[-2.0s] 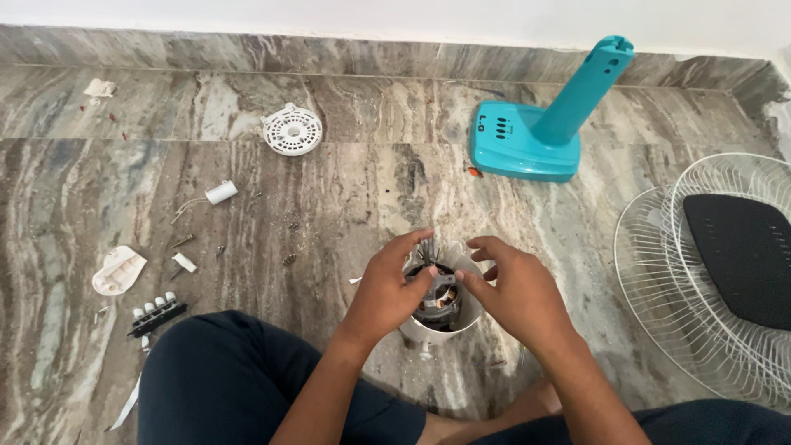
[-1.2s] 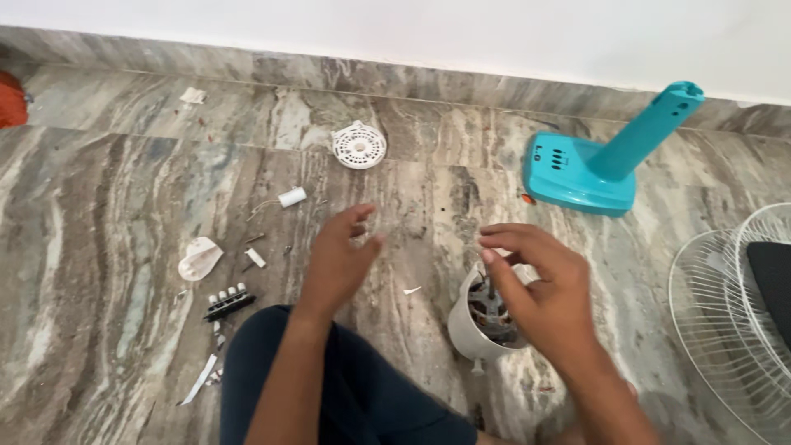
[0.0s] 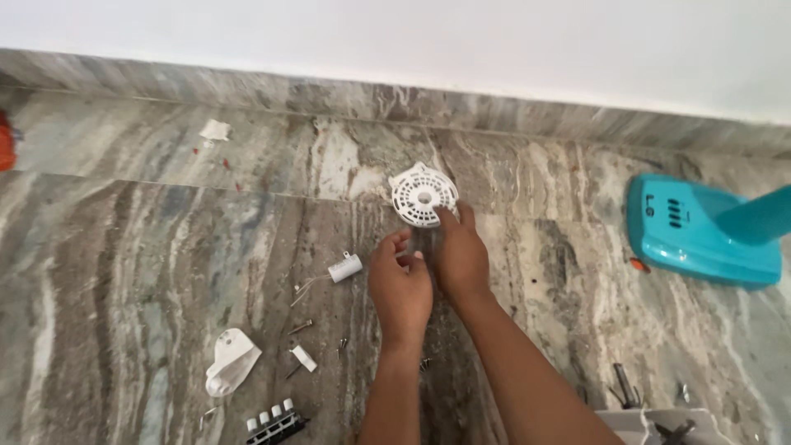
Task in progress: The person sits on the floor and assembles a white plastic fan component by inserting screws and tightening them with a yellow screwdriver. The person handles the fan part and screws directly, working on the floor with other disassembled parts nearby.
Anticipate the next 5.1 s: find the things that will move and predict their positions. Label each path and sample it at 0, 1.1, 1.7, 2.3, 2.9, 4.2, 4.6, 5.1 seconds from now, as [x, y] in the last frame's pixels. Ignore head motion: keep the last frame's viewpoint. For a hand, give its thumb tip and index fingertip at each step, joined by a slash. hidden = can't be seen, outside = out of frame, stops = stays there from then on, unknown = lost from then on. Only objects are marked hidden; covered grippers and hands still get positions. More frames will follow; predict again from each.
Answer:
round white slotted motor cover: [424, 197] outside outside outside outside outside outside outside
left hand: [415, 257]/[405, 235] [563, 428]/[545, 379] outside/[629, 433] outside [602, 437]/[628, 437] outside/[601, 410] outside outside
right hand: [441, 235]/[439, 203] outside outside outside outside outside/[715, 444] outside outside

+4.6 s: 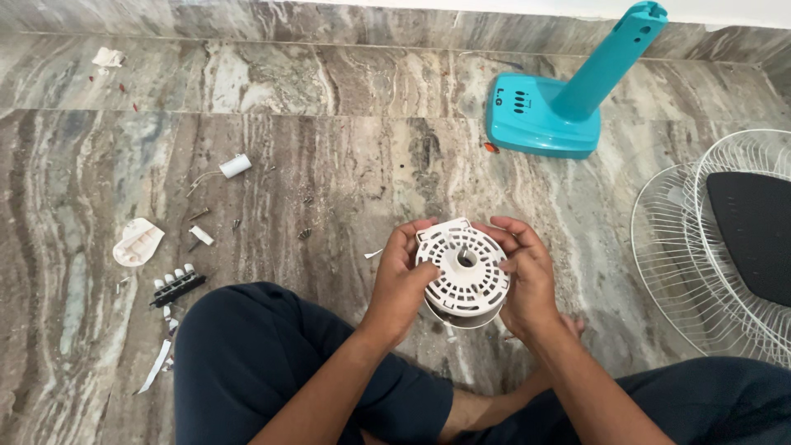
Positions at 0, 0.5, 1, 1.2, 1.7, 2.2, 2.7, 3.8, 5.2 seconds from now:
round white slotted motor cover: [463, 266] [463, 273] [461, 271] [460, 271] [461, 279] [468, 269] [467, 268] [482, 256] [479, 247]
fan motor in white housing: [465, 305] [465, 305] [465, 305] [466, 306] [463, 307] [468, 298] [466, 299] [467, 281] [472, 277]
left hand: [434, 270]/[434, 226] [432, 268]/[432, 230] [434, 264]/[433, 226] [437, 261]/[435, 222] [438, 264]/[444, 221] [445, 267]/[439, 206] [447, 268]/[446, 219] [488, 313]/[429, 224] [482, 303]/[461, 245]
right hand: [504, 266]/[495, 222] [501, 274]/[486, 245] [486, 250]/[479, 243] [468, 270]/[473, 253] [469, 270]/[472, 261] [481, 258]/[483, 250] [481, 259]/[482, 253] [498, 239]/[502, 237] [494, 233]/[490, 228]

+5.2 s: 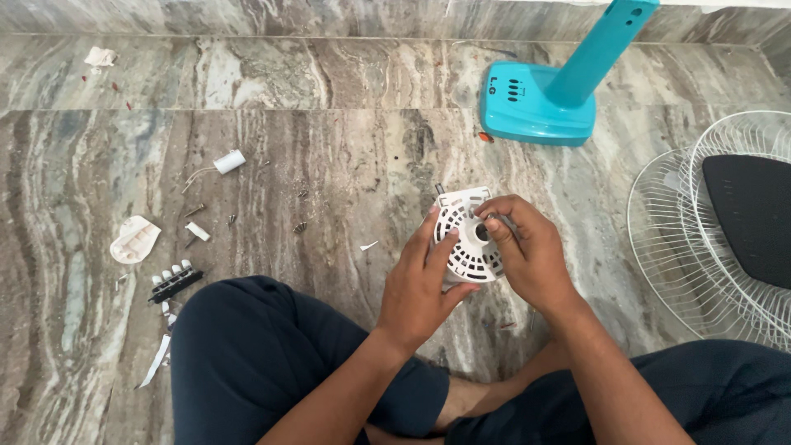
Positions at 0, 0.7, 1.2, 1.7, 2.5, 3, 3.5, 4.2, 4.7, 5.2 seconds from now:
left hand: [475, 292]/[454, 235] [478, 292]/[459, 227] [456, 263]/[452, 222] [448, 263]/[449, 222] [447, 264]/[450, 222] [441, 252]/[450, 225] [447, 257]/[446, 225] [448, 265]/[440, 229] [444, 264]/[440, 226] [447, 264]/[430, 205]
right hand: [487, 222]/[483, 217] [488, 223]/[486, 219] [497, 227]/[489, 218] [523, 235]/[500, 231] [501, 249]/[492, 230] [501, 249]/[496, 233] [495, 254]/[487, 232] [477, 267]/[485, 226] [451, 266]/[486, 223] [498, 226]/[488, 218]

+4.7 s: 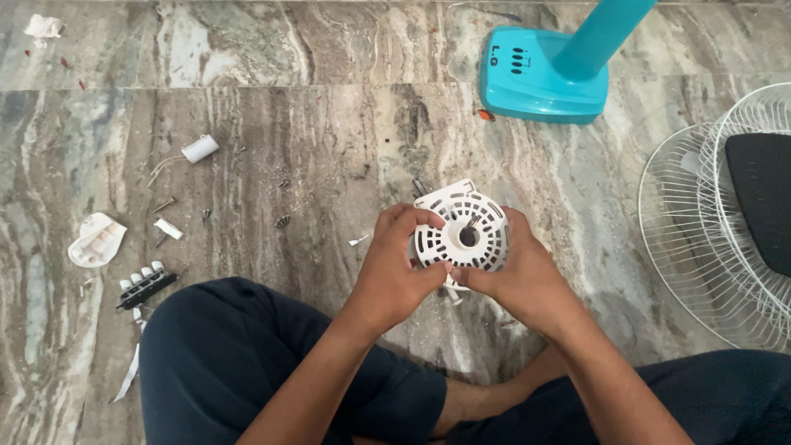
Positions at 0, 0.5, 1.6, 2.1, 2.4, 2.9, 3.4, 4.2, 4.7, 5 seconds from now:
round white slotted motor cover: [463, 236] [470, 247] [468, 254] [473, 253] [476, 255] [479, 250] stops
fan motor in white housing: [461, 262] [467, 260] [467, 263] [471, 262] [474, 264] stops
left hand: [444, 269]/[439, 226] [448, 269]/[428, 202] [446, 217]/[436, 200] [450, 212]/[441, 200] [454, 210]/[441, 194] [455, 207]/[451, 202] [446, 208]/[445, 207] [468, 221]/[439, 199] [452, 224]/[439, 193] [458, 228]/[456, 201]
right hand: [452, 271]/[490, 218] [504, 223]/[492, 213] [487, 215]/[483, 201] [490, 210]/[484, 201] [492, 212]/[488, 205] [494, 208]/[491, 205] [489, 211]/[484, 206] [494, 208]/[489, 209] [526, 191]/[512, 182] [534, 220]/[524, 206]

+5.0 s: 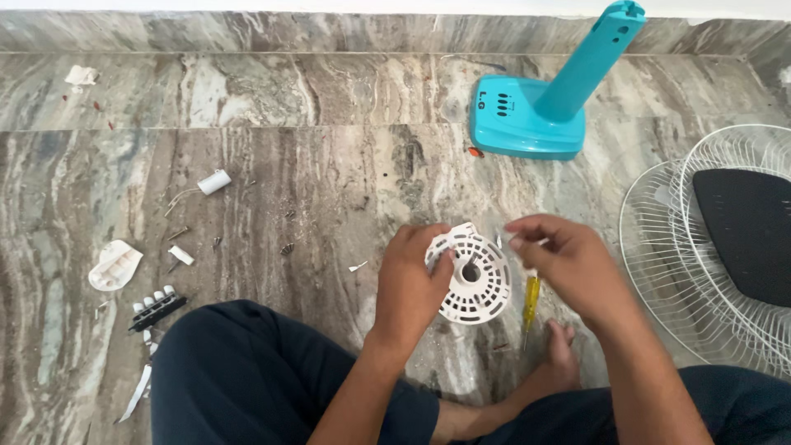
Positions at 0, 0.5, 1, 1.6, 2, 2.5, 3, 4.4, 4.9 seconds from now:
round white slotted motor cover: [470, 276] [477, 282] [468, 275] [470, 279] [462, 267] [456, 256] [448, 257] [448, 250] [448, 250]
fan motor in white housing: [466, 287] [471, 294] [460, 308] [467, 300] [461, 289] [453, 283] [445, 282] [413, 275] [413, 275]
left hand: [448, 253]/[446, 228] [454, 287]/[442, 241] [466, 297]/[454, 249] [481, 308]/[443, 265] [465, 285]/[455, 246] [456, 277]/[444, 237] [441, 280]/[428, 240] [345, 229]/[345, 218] [356, 244]/[356, 229]
right hand: [516, 246]/[508, 234] [483, 281]/[488, 249] [474, 269]/[470, 254] [481, 264]/[476, 256] [476, 247]/[467, 242] [462, 251]/[457, 240] [468, 253]/[466, 237] [397, 285]/[389, 271] [559, 229]/[557, 214]

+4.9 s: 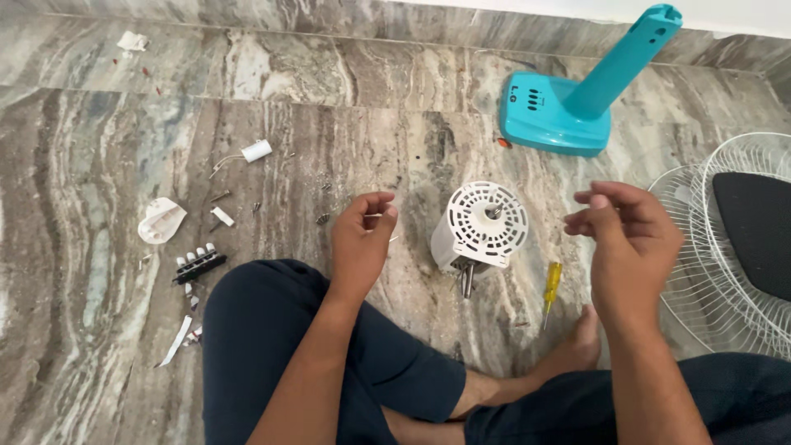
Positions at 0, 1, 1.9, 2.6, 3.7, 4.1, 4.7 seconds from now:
round white slotted motor cover: [487, 221] [486, 215] [486, 217] [471, 207] stops
fan motor in white housing: [457, 245] [480, 250] [474, 247] [456, 240] stops
small metal screw: hidden hidden hidden hidden [334, 216] [336, 208] [532, 201]
left hand: [394, 211]/[394, 197] [471, 296]/[480, 218] [449, 278]/[477, 225] [363, 200]/[353, 161] [300, 171]/[301, 158] [310, 165]/[305, 157] [474, 217]/[475, 194]
right hand: [596, 200]/[594, 187] [479, 290]/[509, 200] [499, 274]/[512, 206] [437, 231]/[432, 210] [338, 223]/[336, 207] [337, 217]/[336, 209] [533, 210]/[535, 202]

